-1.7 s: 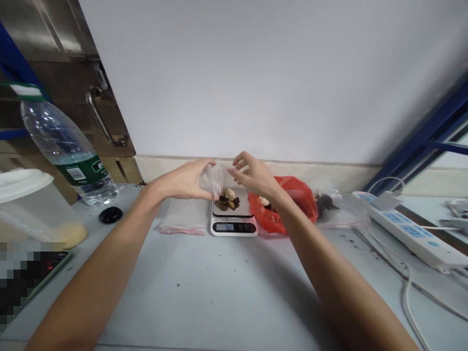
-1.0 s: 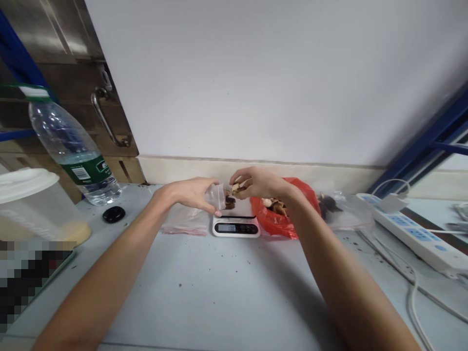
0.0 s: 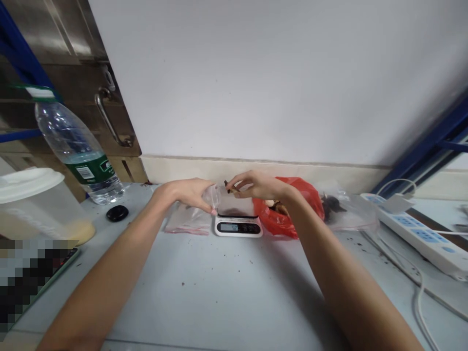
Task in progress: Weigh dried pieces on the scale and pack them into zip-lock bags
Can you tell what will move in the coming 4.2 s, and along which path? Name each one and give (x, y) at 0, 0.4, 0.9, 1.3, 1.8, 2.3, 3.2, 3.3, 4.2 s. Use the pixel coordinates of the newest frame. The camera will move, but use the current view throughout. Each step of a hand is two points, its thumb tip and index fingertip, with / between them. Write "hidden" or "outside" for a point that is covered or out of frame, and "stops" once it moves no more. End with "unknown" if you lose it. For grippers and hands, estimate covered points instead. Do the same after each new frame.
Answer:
clear zip-lock bag: (205, 192) (209, 193) (228, 187) (234, 187) (236, 199) (232, 194) (324, 165) (357, 154) (347, 190)
small bunch of dried pieces: (228, 188) (229, 193) (230, 201) (239, 195) (243, 208) (236, 202) (320, 170) (349, 155) hidden
right hand: (236, 197)/(224, 196) (221, 182)/(219, 173) (236, 175)/(243, 179) (240, 173)/(247, 168) (232, 177)/(235, 181) (241, 176)/(253, 182) (337, 161)/(314, 162) (363, 161)/(337, 151) (292, 202)/(286, 203)

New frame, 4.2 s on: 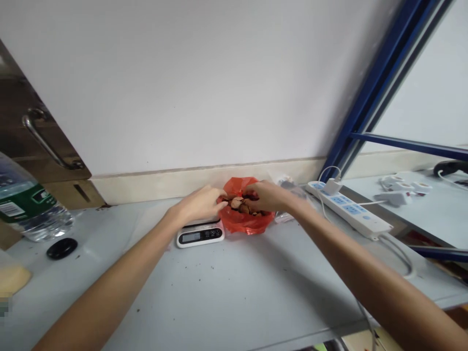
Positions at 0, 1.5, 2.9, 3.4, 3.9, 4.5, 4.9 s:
pale round dried piece: (235, 203) (190, 203) (185, 207) stops
brown dried slices: hidden (202, 205) (200, 215) stops
thin dried sliver: hidden hidden hidden (206, 191) (197, 196) (197, 196) (202, 186)
left hand: (229, 203)/(230, 207) (183, 220)/(190, 209) (174, 216)/(179, 206) (168, 220)/(175, 207) (165, 219)/(174, 206) stops
right hand: (247, 204)/(244, 205) (200, 215)/(189, 201) (200, 211)/(197, 206) (204, 200)/(207, 197) (193, 203)/(197, 200) (195, 203)/(198, 201) (194, 196)/(202, 193)

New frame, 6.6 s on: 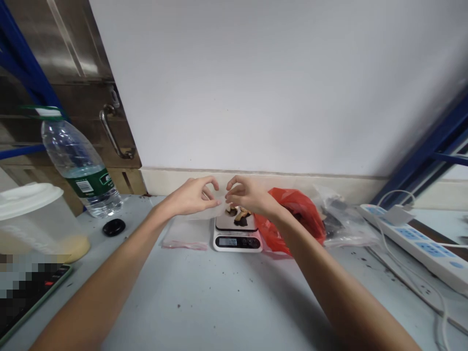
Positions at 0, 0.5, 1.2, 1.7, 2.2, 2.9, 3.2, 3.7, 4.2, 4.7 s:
clear zip-lock bag: (218, 201) (219, 214) (221, 200) (229, 195) (214, 197) (213, 212) (210, 207) (202, 208) (210, 204) (229, 203)
pale round dried piece: (230, 209) (230, 209) (230, 209) (230, 209) (230, 209) (230, 209) (230, 209) (230, 195) (213, 217) (234, 216)
brown dried slices: (241, 217) (241, 217) (241, 217) (241, 217) (241, 217) (243, 210) (220, 214) (181, 220) (196, 221) (219, 225)
left hand: (222, 202)/(217, 193) (218, 212)/(217, 206) (219, 192)/(216, 182) (238, 209)/(234, 171) (227, 219)/(223, 183) (223, 234)/(230, 205) (230, 221)/(228, 194) (218, 223)/(219, 196) (226, 189)/(230, 184) (229, 177)/(221, 177)
right hand: (229, 201)/(229, 192) (235, 203)/(228, 195) (229, 202)/(220, 198) (232, 202)/(232, 205) (236, 203)/(242, 200) (246, 216)/(241, 211) (234, 202)/(225, 185) (233, 203)/(222, 194) (240, 189)/(241, 192) (240, 184)/(248, 176)

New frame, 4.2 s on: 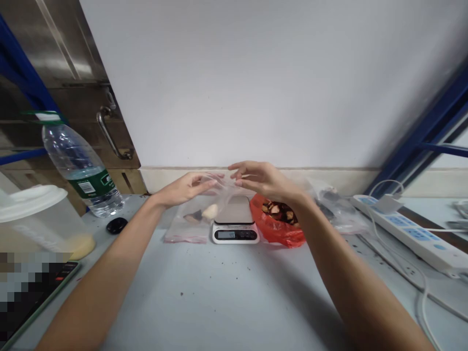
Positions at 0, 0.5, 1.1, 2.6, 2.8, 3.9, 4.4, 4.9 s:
clear zip-lock bag: (208, 200) (226, 198) (232, 205) (331, 192) stops
pale round dried piece: (211, 212) (230, 210) (241, 217) hidden hidden hidden hidden (338, 188)
brown dried slices: (195, 215) (216, 218) (225, 222) hidden hidden hidden hidden hidden
left hand: (221, 185)/(226, 180) (223, 173)/(217, 174) (232, 178)/(228, 184) (307, 181)/(305, 189) (293, 179)/(286, 190) (235, 195)/(236, 205) (251, 227)/(256, 237) (260, 230)/(263, 239)
right hand: (235, 184)/(236, 188) (235, 180)/(242, 172) (233, 180)/(232, 187) (328, 198)/(316, 184) (318, 186)/(304, 191) (288, 211)/(268, 210) (286, 215)/(261, 210) (276, 224)/(261, 212)

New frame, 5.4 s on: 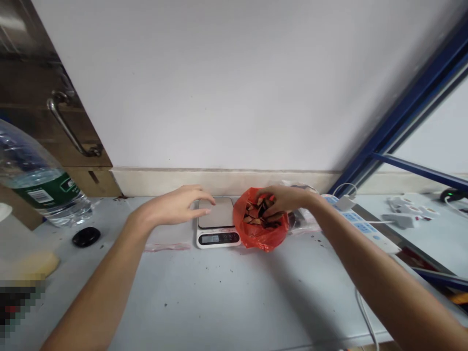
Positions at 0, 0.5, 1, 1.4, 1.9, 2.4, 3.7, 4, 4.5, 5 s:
clear zip-lock bag: hidden hidden hidden hidden hidden (170, 233) (201, 194) (206, 192) (188, 203) (189, 209)
bunch of dark and tan dried pieces: (265, 207) (213, 209) stops
tan dried slice: hidden hidden hidden hidden (221, 209) (239, 203) hidden hidden hidden hidden
left hand: (210, 211)/(214, 207) (195, 222)/(200, 212) (193, 219)/(197, 211) (189, 215)/(193, 207) (189, 215)/(192, 207) (180, 235)/(181, 224) (209, 182)/(197, 169) (219, 215)/(214, 166) (198, 218)/(196, 190) (201, 223)/(201, 197)
right hand: (265, 214)/(253, 206) (219, 218)/(205, 208) (220, 208)/(215, 199) (224, 205)/(222, 198) (213, 212)/(213, 204) (228, 201)/(228, 192) (213, 192)/(207, 188) (202, 190)/(214, 187) (223, 217)/(215, 206) (227, 217)/(218, 210)

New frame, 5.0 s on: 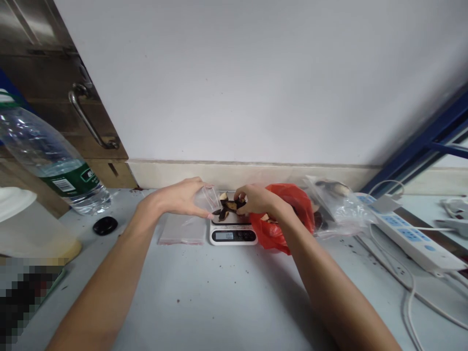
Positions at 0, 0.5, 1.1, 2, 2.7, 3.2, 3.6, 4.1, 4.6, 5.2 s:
clear zip-lock bag: (202, 202) (203, 205) (202, 208) (187, 200) (194, 214) (191, 206) (194, 207) (186, 211) (206, 197) (221, 204)
bunch of dark and tan dried pieces: (229, 205) (231, 205) (227, 198) (221, 205) (231, 197) (177, 219) (179, 220) (172, 222) (204, 212) (223, 216)
left hand: (214, 218)/(215, 190) (216, 221)/(215, 198) (224, 219)/(221, 197) (201, 204)/(198, 177) (216, 221)/(214, 204) (208, 210)/(208, 187) (211, 217)/(210, 200) (199, 218)/(204, 205) (213, 190)/(217, 176) (221, 178)/(218, 186)
right hand: (242, 213)/(232, 204) (245, 209)/(235, 206) (229, 202)/(221, 197) (212, 212)/(216, 192) (231, 203)/(221, 197) (231, 213)/(221, 203) (224, 197)/(214, 192) (224, 212)/(214, 212) (223, 194)/(231, 194) (226, 185)/(228, 179)

